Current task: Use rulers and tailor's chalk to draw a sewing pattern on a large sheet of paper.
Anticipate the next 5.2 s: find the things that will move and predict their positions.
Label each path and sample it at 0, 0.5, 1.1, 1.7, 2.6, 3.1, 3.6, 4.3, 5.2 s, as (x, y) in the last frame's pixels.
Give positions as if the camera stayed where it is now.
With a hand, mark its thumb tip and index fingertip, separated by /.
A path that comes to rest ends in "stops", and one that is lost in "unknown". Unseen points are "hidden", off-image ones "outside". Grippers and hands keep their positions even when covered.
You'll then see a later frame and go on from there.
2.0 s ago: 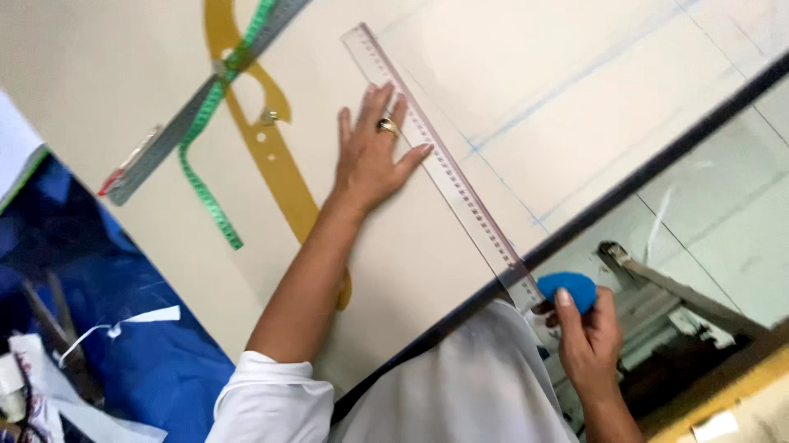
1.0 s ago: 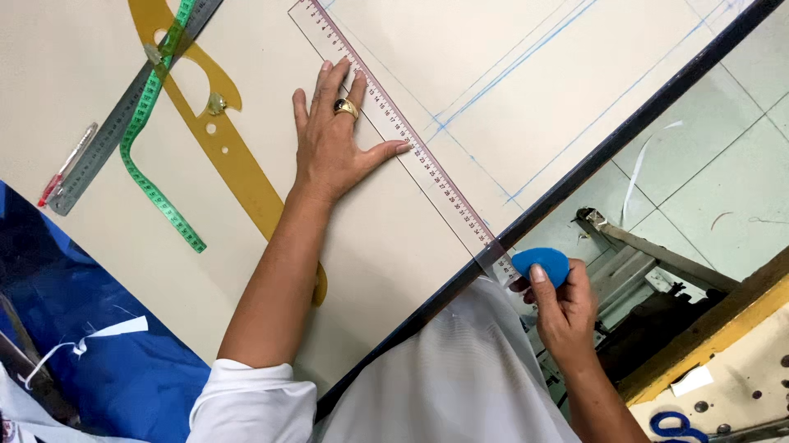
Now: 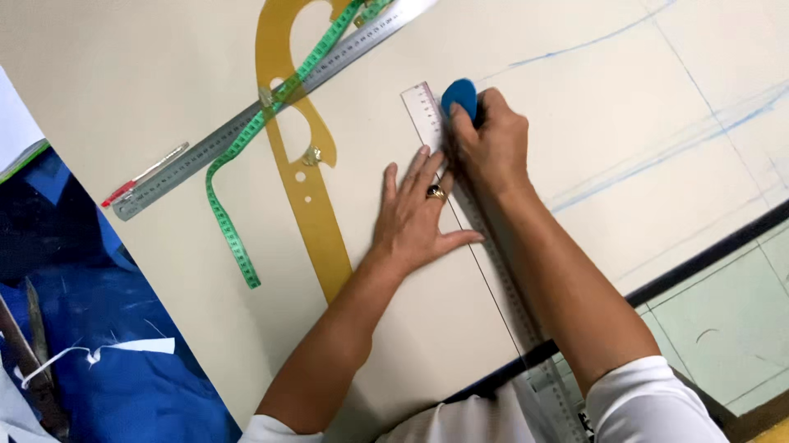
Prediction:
clear plastic ruler with red edge: (488, 256) (490, 255) (488, 263) (499, 277) (481, 291) (478, 289) (477, 289) (472, 274) (465, 272)
blue tailor's chalk: (460, 100) (458, 89) (447, 78) (522, 257) (561, 398) (552, 398) (549, 397) (580, 365) (439, 118)
left hand: (482, 242)/(453, 172) (481, 235)/(452, 167) (484, 237)/(451, 175) (484, 243)/(458, 169) (471, 246)/(440, 175) (460, 246)/(434, 177) (460, 246)/(434, 176) (461, 245)/(436, 175) (456, 247)/(429, 184)
right hand: (454, 114)/(472, 120) (456, 95)/(470, 108) (446, 90)/(465, 95) (517, 267)/(535, 266) (559, 402)/(552, 389) (550, 404)/(543, 395) (547, 403)/(542, 401) (576, 373)/(574, 361) (432, 134)/(449, 128)

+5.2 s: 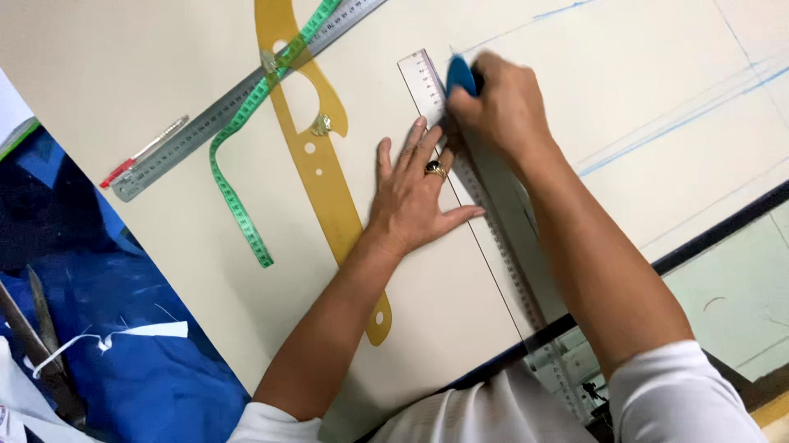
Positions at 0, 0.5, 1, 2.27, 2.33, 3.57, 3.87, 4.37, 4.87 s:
clear plastic ruler with red edge: (493, 241) (498, 249) (500, 262) (696, 95) (715, 104) (624, 129) (666, 73) outside outside
blue tailor's chalk: (461, 78) (553, 297) (574, 372) (714, 324) (731, 329) outside outside outside outside
yellow French curve ruler: (309, 146) (309, 146) (309, 146) (309, 146) (309, 146) (309, 146) (307, 150) (292, 159) (376, 169)
left hand: (483, 215)/(452, 149) (487, 216)/(458, 142) (482, 200)/(455, 165) (406, 180)/(426, 164) (407, 171)/(403, 154) (349, 220)/(292, 208) (340, 203)/(294, 209) (330, 209)/(298, 217) (468, 156)/(455, 143)
right hand: (454, 96)/(472, 89) (545, 314)/(562, 311) (582, 377)/(565, 368) (712, 328)/(702, 325) (701, 321)/(715, 328) outside outside outside outside

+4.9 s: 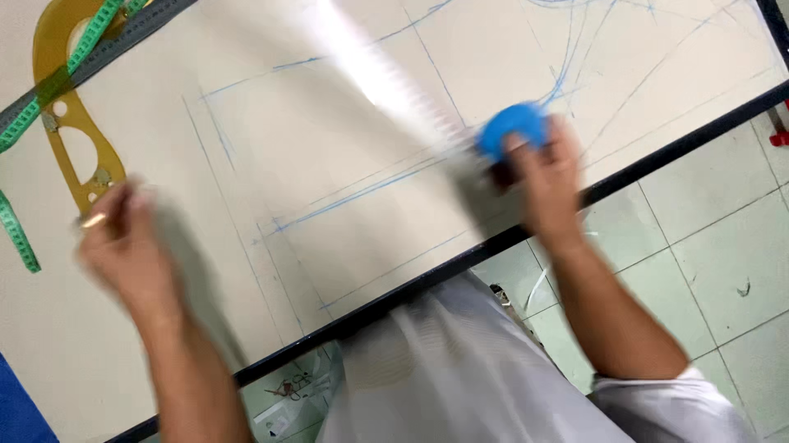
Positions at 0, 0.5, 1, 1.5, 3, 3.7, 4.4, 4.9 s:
clear plastic ruler with red edge: (364, 62) (319, 204) (343, 270) (335, 262) (330, 265) (428, 229) (427, 216) (295, 212)
blue tailor's chalk: (513, 130) (473, 246) (482, 268) (470, 233) (457, 232) (485, 237) (447, 199) (605, 262)
left hand: (143, 194)/(127, 182) (289, 212)/(282, 192) (369, 257)/(348, 248) (358, 252)/(340, 242) (356, 253)/(336, 243) (422, 205)/(407, 197) (425, 203)/(411, 197) (274, 185)/(262, 179)
right hand: (513, 138)/(518, 120) (471, 254)/(472, 251) (478, 272)/(484, 278) (466, 238)/(480, 249) (456, 238)/(467, 243) (484, 243)/(499, 250) (444, 205)/(459, 206) (599, 267)/(605, 278)

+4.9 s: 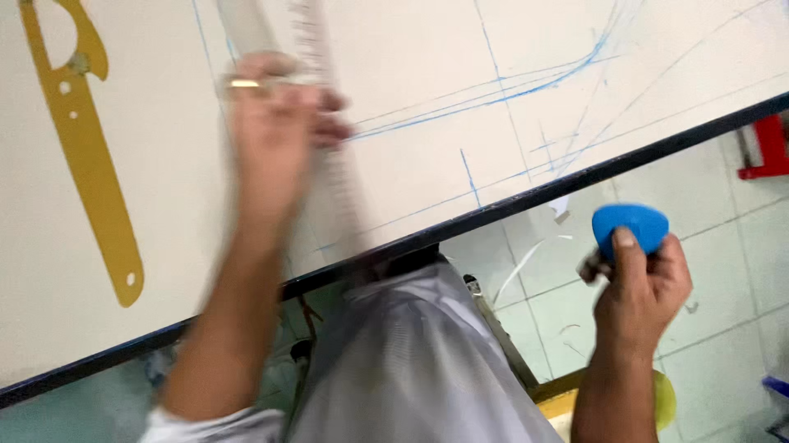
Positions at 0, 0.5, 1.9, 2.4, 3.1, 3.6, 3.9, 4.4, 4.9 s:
clear plastic ruler with red edge: (323, 123) (446, 272) (468, 232) (456, 236) (459, 232) (457, 233) (472, 227) (459, 207) (458, 208)
blue tailor's chalk: (630, 229) (536, 79) (620, 141) (612, 142) (490, 191) (505, 192) (606, 52) (575, 109) (529, 132)
left hand: (306, 84)/(292, 77) (450, 269)/(438, 271) (477, 221)/(457, 233) (471, 216)/(452, 229) (472, 222)/(451, 236) (472, 218)/(451, 231) (474, 215)/(460, 232) (457, 200)/(439, 212) (457, 200)/(439, 215)
right hand: (623, 233)/(626, 245) (540, 86)/(532, 85) (609, 143)/(605, 133) (604, 143)/(605, 136) (488, 194)/(489, 180) (504, 197)/(505, 184) (609, 53)/(618, 48) (577, 106)/(585, 104) (530, 136)/(539, 124)

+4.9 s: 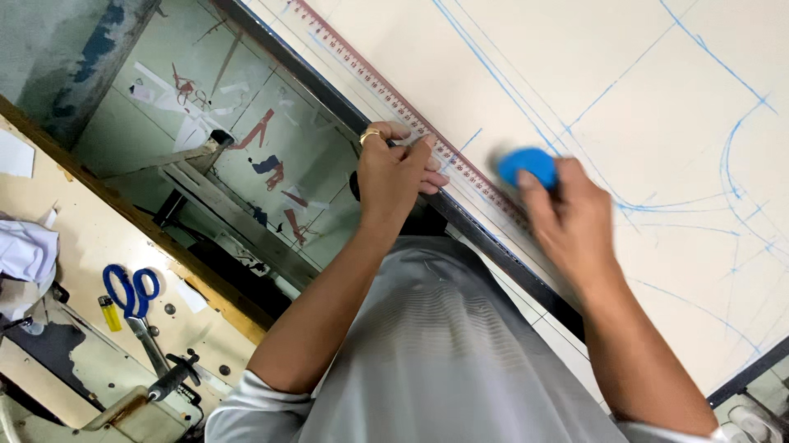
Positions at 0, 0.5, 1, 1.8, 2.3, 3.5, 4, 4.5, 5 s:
clear plastic ruler with red edge: (419, 138) (407, 138) (515, 43) outside stops
blue tailor's chalk: (528, 169) (515, 183) (671, 192) (583, 79) (579, 41) (569, 43) stops
yellow French curve ruler: hidden hidden outside outside outside (408, 31) (424, 104) (422, 113) (422, 113)
left hand: (427, 136)/(405, 136) (424, 136)/(403, 135) (513, 120)/(494, 149) outside outside outside (321, 1)/(359, 19) stops
right hand: (525, 176)/(540, 182) (507, 194)/(524, 182) (672, 196)/(674, 212) (586, 92)/(587, 110) (581, 78)/(591, 97) outside/(375, 18) (358, 31)/(385, 86) (358, 41)/(387, 91) (358, 41)/(385, 89)

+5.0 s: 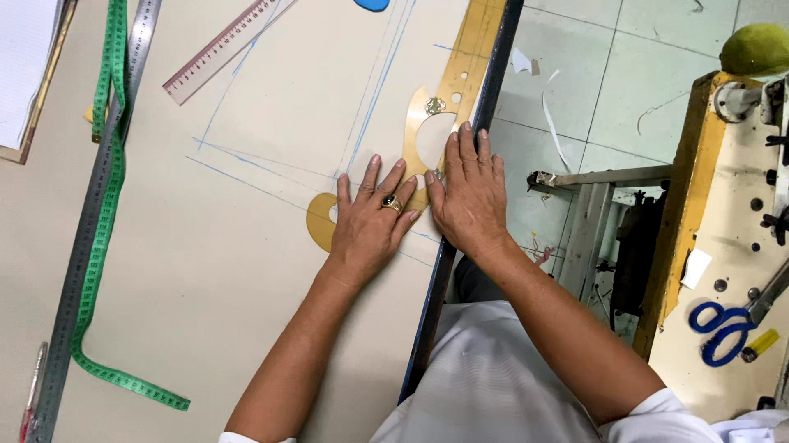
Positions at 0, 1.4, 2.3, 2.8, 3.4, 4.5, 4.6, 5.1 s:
yellow French curve ruler: (454, 101) (468, 70) (462, 63) (466, 50) (470, 47) (461, 57) stops
left hand: (419, 213)/(415, 180) (358, 254)/(350, 241) (384, 237)/(375, 217) (389, 241)/(378, 214) (392, 242)/(380, 213) (376, 247)/(339, 200) (379, 248)/(345, 198) (381, 244)/(352, 200)
right hand: (428, 174)/(451, 138) (448, 137)/(471, 96) (444, 132)/(470, 90) (396, 192)/(432, 151) (396, 190)/(434, 149) (443, 179)/(432, 152) (443, 180)/(432, 154) (450, 175)/(436, 153)

